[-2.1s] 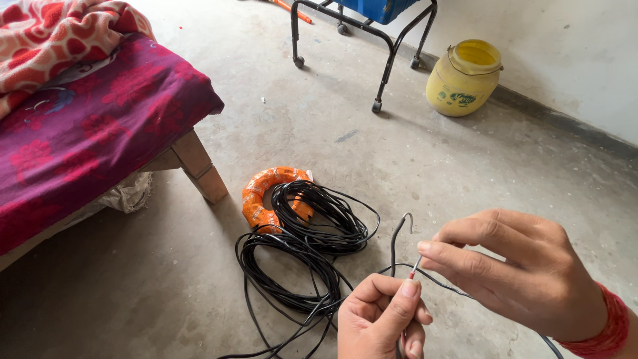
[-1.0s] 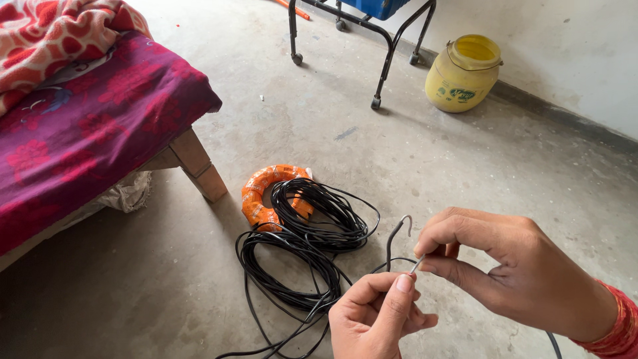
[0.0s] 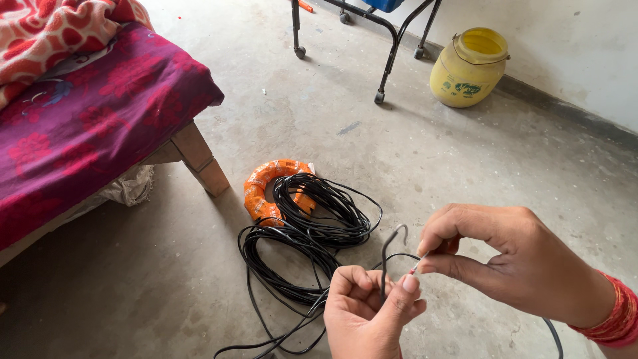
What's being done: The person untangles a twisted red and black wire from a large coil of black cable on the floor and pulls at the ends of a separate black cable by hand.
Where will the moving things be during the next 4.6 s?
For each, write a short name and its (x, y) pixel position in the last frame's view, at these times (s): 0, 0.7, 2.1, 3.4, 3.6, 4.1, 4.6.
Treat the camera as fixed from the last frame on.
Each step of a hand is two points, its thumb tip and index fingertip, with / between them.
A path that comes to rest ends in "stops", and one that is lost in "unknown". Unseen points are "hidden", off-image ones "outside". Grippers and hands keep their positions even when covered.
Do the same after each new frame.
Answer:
black cable with stripped red and black wire ends: (411, 273) (422, 280) (433, 298) (437, 294) (434, 292) (449, 305) (463, 313)
left hand: (408, 276)/(381, 279) (396, 272)/(410, 318) (422, 289)/(425, 275) (431, 295)/(429, 278) (427, 294)/(426, 274) (449, 311)/(444, 295) (463, 314)/(456, 306)
right hand: (428, 271)/(428, 254) (437, 263)/(441, 255) (430, 279)/(429, 274) (456, 292)/(437, 274) (451, 299)/(431, 274) (461, 307)/(444, 287) (466, 297)/(443, 289)

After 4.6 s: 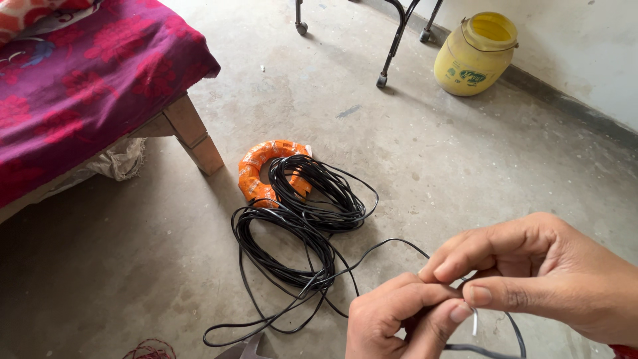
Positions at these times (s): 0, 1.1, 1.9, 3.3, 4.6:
black cable with stripped red and black wire ends: (467, 302) (458, 297) (457, 291) (460, 293) (378, 297)
left hand: (467, 304)/(460, 295) (446, 299)/(439, 305) (451, 286)/(449, 279) (460, 296)/(460, 270) (333, 233)/(336, 209)
right hand: (471, 287)/(446, 277) (468, 300)/(439, 301) (473, 276)/(445, 281) (475, 292)/(462, 275) (392, 329)/(370, 314)

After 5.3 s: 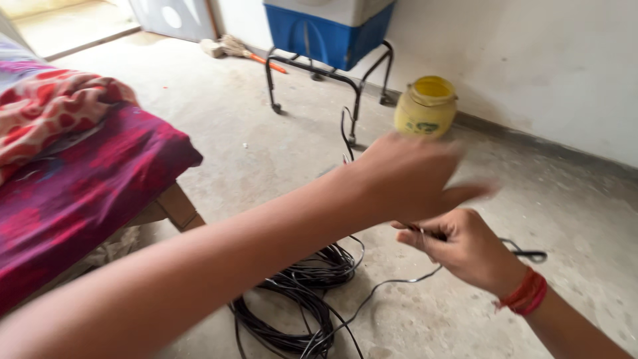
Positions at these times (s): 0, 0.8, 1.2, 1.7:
black cable with stripped red and black wire ends: (414, 229) (408, 190) (453, 131) (379, 113)
left hand: (487, 188)/(447, 181) (350, 177)/(332, 210) (368, 97)/(374, 131) (295, 12)/(326, 35)
right hand: (400, 238)/(396, 228) (475, 195)/(467, 184) (471, 202)/(468, 204) (392, 237)/(393, 231)

